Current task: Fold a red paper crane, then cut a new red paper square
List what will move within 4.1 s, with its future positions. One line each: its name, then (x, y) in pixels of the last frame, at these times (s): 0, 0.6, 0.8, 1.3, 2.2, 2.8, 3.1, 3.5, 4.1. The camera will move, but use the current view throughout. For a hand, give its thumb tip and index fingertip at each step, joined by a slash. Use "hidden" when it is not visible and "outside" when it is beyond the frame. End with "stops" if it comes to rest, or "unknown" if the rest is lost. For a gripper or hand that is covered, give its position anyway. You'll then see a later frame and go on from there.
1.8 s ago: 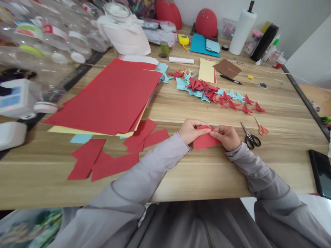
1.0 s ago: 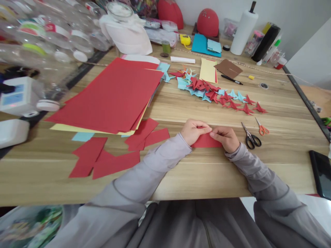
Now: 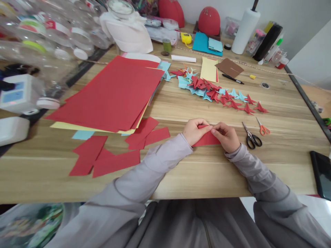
red folded origami paper: (207, 138) (208, 139) (208, 137) (207, 133) (206, 128) (210, 135) (211, 135) (212, 136) (214, 136)
left hand: (214, 127)/(210, 130) (216, 127)/(211, 129) (214, 124)/(210, 127) (215, 130)/(211, 128) (210, 125)/(205, 115) (216, 134)/(212, 127) (211, 127)/(210, 124) (212, 128)/(212, 119) (211, 128)/(216, 125)

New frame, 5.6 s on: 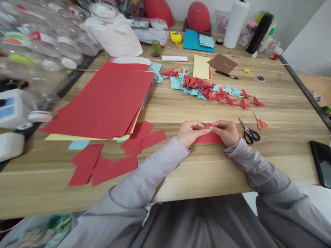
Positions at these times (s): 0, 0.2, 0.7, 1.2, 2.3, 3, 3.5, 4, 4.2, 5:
left hand: (213, 131)/(206, 131) (212, 131)/(204, 132) (214, 131)/(207, 132) (213, 127)/(210, 130) (208, 123)/(209, 126) (213, 129)/(210, 129) (212, 129)/(209, 127) (212, 126)/(210, 127) (213, 128)/(210, 127) (212, 125)/(208, 126)

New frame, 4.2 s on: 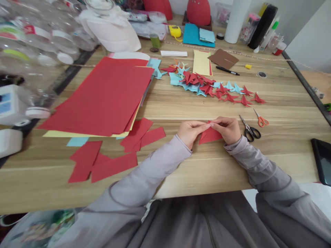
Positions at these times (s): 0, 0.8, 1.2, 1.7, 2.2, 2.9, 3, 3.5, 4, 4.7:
left hand: (213, 125)/(210, 125) (212, 122)/(208, 123) (212, 124)/(207, 125) (213, 130)/(210, 127) (212, 130)/(209, 129) (212, 132)/(208, 132) (212, 133)/(208, 133) (214, 134)/(210, 132) (214, 132)/(209, 134) (209, 132)/(208, 134)

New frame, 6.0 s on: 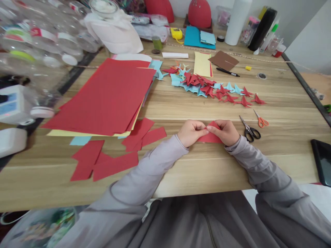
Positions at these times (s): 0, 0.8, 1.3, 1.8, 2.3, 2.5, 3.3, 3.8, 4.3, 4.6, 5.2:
red folded origami paper: (210, 135) (211, 135) (211, 133) (209, 133) (201, 136) (201, 136) (200, 135) (202, 132) (202, 132) (202, 131) (208, 129)
left hand: (215, 132)/(206, 135) (215, 134)/(206, 138) (213, 132)/(206, 135) (209, 122)/(201, 125) (213, 130)/(207, 127) (213, 128)/(209, 122) (200, 115)/(202, 107) (212, 124)/(207, 120) (206, 116)/(202, 126) (203, 112)/(205, 123) (210, 125)/(206, 119)
right hand: (206, 127)/(212, 133) (206, 129)/(209, 133) (209, 125)/(211, 131) (210, 127)/(214, 132) (204, 134)/(211, 139) (204, 134)/(210, 139) (204, 133)/(211, 140) (205, 131)/(209, 136) (204, 132)/(209, 137) (204, 132)/(210, 137) (210, 123)/(211, 126)

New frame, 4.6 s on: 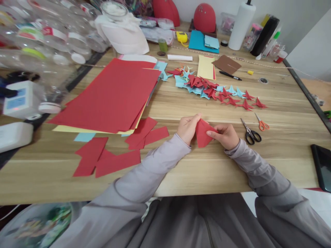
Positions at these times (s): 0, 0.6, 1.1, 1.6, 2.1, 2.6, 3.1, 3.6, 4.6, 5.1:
red folded origami paper: (204, 132) (210, 130) (208, 136) (208, 136) (208, 137) (201, 127) (215, 127) (214, 124) (212, 128) (211, 128)
left hand: (205, 114)/(207, 125) (212, 127)/(208, 121) (214, 127)/(209, 125) (212, 126)/(209, 122) (212, 126)/(208, 121) (201, 116)/(197, 111) (212, 127)/(206, 121) (215, 136)/(209, 126) (213, 125)/(207, 121) (208, 118)/(205, 116)
right hand: (206, 133)/(211, 139) (212, 125)/(212, 127) (209, 129)/(211, 132) (210, 127)/(211, 129) (211, 128)/(212, 130) (216, 121)/(219, 127) (213, 123)/(214, 125) (208, 132)/(209, 128) (206, 136)/(208, 134) (206, 136)/(208, 134)

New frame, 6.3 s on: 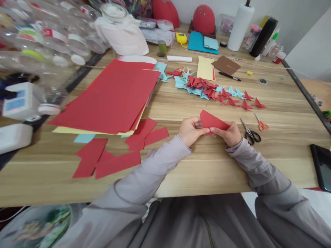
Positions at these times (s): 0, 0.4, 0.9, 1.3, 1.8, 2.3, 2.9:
left hand: (214, 131)/(210, 122) (214, 129)/(208, 121) (213, 126)/(207, 119) (213, 125)/(207, 120) (204, 115)/(197, 107) (208, 124)/(211, 123) (210, 126)/(212, 127)
right hand: (209, 129)/(212, 132) (209, 129)/(212, 131) (217, 119)/(215, 127) (215, 121)/(214, 127) (219, 116)/(217, 123) (222, 116)/(218, 123) (214, 126)/(212, 127)

